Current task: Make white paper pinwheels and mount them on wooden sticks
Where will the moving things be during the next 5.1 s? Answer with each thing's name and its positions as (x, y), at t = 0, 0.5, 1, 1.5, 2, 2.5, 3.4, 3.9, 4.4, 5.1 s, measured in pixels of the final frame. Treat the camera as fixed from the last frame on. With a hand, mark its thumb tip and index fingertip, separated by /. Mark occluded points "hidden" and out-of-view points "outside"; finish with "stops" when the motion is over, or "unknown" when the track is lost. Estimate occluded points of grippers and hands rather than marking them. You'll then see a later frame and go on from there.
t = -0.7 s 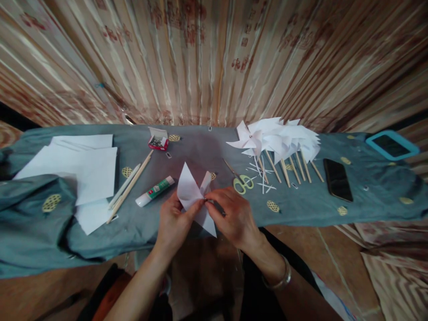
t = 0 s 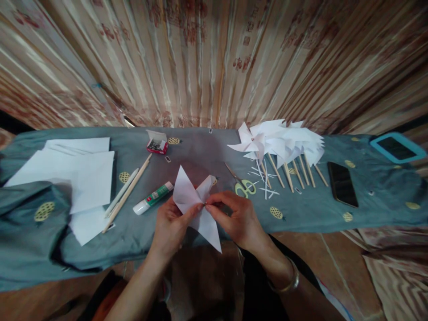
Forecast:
white paper pinwheel: (201, 203) (198, 199) (196, 197) (193, 195) (181, 193) (193, 206) (205, 214) (206, 214) (206, 213) (185, 200)
left hand: (205, 203)/(198, 197) (204, 197)/(198, 192) (200, 197)/(195, 192) (197, 194)/(191, 190) (184, 189)/(179, 187) (195, 204)/(192, 199) (208, 215)/(202, 204) (209, 215)/(204, 205) (210, 215)/(203, 205) (186, 198)/(182, 192)
right hand: (208, 206)/(205, 207) (206, 202)/(201, 201) (204, 198)/(198, 203) (207, 198)/(201, 202) (220, 192)/(216, 191) (222, 192)/(220, 180) (207, 214)/(208, 203) (207, 211)/(208, 204) (207, 212)/(208, 207) (220, 218)/(211, 196)

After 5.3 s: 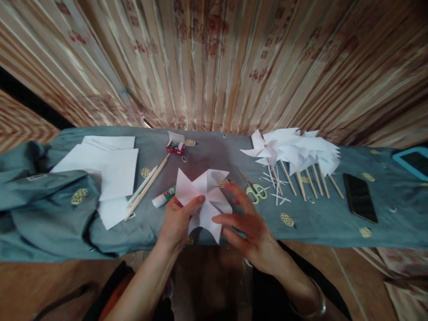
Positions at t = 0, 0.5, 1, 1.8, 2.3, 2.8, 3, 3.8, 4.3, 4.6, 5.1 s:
white paper pinwheel: (203, 199) (211, 200) (214, 200) (216, 202) (215, 202) (215, 204) (215, 204) (195, 204) (197, 207) (203, 205) (209, 207)
left hand: (207, 196)/(204, 191) (216, 199)/(210, 194) (216, 201)/(211, 195) (219, 202)/(214, 194) (219, 202)/(213, 189) (220, 203)/(213, 192) (219, 204)/(213, 198) (197, 205)/(191, 201) (201, 207)/(197, 203) (206, 206)/(202, 202) (213, 208)/(209, 207)
right hand: (224, 231)/(212, 221) (223, 214)/(220, 215) (223, 208)/(226, 215) (224, 207)/(228, 214) (224, 208)/(226, 215) (223, 209)/(226, 216) (221, 210)/(225, 217) (233, 191)/(225, 188) (237, 194)/(232, 196) (224, 211)/(223, 212) (217, 212)/(217, 213)

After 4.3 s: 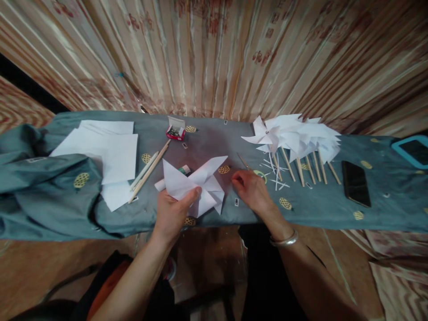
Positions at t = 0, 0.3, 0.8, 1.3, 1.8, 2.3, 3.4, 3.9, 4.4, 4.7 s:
white paper pinwheel: (199, 188) (204, 186) (211, 188) (211, 189) (210, 189) (206, 189) (207, 190) (207, 190) (209, 191) (211, 191)
left hand: (202, 188)/(198, 185) (207, 187)/(203, 184) (214, 189)/(210, 188) (214, 190)/(210, 191) (216, 190)/(211, 187) (213, 191)/(209, 187) (213, 191)/(209, 187) (212, 192)/(208, 187) (214, 193)/(210, 188) (216, 195)/(213, 188)
right hand: (237, 179)/(232, 181) (225, 192)/(224, 193) (218, 193)/(218, 194) (218, 194)/(218, 194) (217, 194)/(216, 194) (215, 195)/(215, 197) (215, 195)/(214, 196) (215, 195)/(214, 197) (214, 196)/(209, 188) (215, 194)/(210, 184)

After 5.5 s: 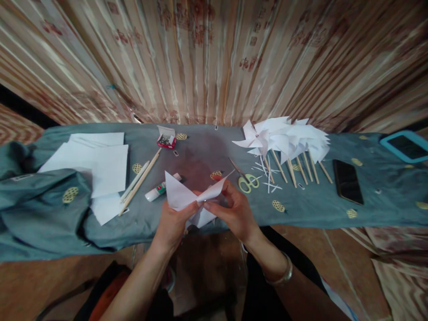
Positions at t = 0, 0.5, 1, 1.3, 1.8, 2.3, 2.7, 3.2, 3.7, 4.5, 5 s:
white paper pinwheel: (199, 201) (203, 202) (204, 207) (204, 208) (203, 207) (203, 207) (202, 208) (202, 206) (204, 206) stops
left hand: (203, 201)/(200, 195) (205, 202)/(201, 193) (208, 208)/(204, 201) (206, 210)/(201, 205) (205, 210)/(200, 206) (205, 209)/(201, 204) (205, 208)/(201, 204) (203, 207)/(199, 206) (204, 207)/(200, 204) (205, 206)/(200, 205) (206, 205)/(202, 199)
right hand: (203, 204)/(208, 191) (207, 205)/(208, 195) (206, 212)/(204, 205) (205, 213)/(204, 207) (206, 208)/(205, 205) (206, 208)/(206, 205) (205, 209)/(207, 207) (205, 209)/(207, 205) (206, 208)/(209, 203) stops

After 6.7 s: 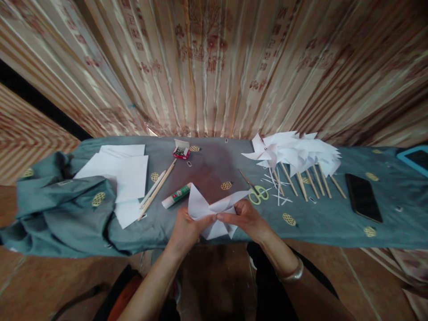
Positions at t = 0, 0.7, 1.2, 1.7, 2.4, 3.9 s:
white paper pinwheel: (215, 214) (225, 197) (227, 187) (222, 185) (225, 190) (243, 222)
wooden stick: (157, 191) (157, 191) (167, 173) (166, 172) (167, 178) hidden
left hand: (219, 216)/(216, 212) (163, 178)/(166, 178) (168, 179)/(167, 179) (166, 176)/(166, 177) (166, 181)/(165, 184) unknown
right hand: (216, 216)/(213, 215) (227, 197)/(226, 190) (230, 187)/(227, 182) (225, 185)/(223, 182) (227, 193)/(225, 188) (248, 219)/(248, 211)

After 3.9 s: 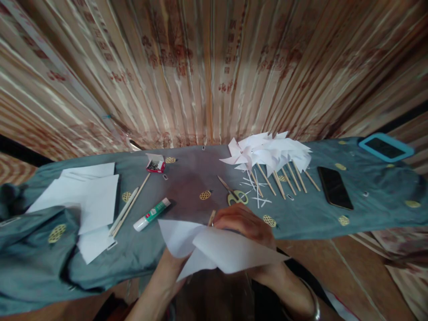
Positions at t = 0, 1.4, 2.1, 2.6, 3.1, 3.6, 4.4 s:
white paper pinwheel: (207, 243) (209, 225) (212, 213) (208, 210) (199, 210) (187, 232) (191, 236)
wooden stick: hidden hidden (182, 267) (183, 263) (185, 233) (187, 207) (196, 218)
right hand: (214, 237)/(211, 230) (217, 224)/(215, 221) (214, 214)/(213, 209) (209, 212)/(209, 206) (199, 212)/(201, 204) (192, 231)/(193, 227) (197, 235)/(197, 230)

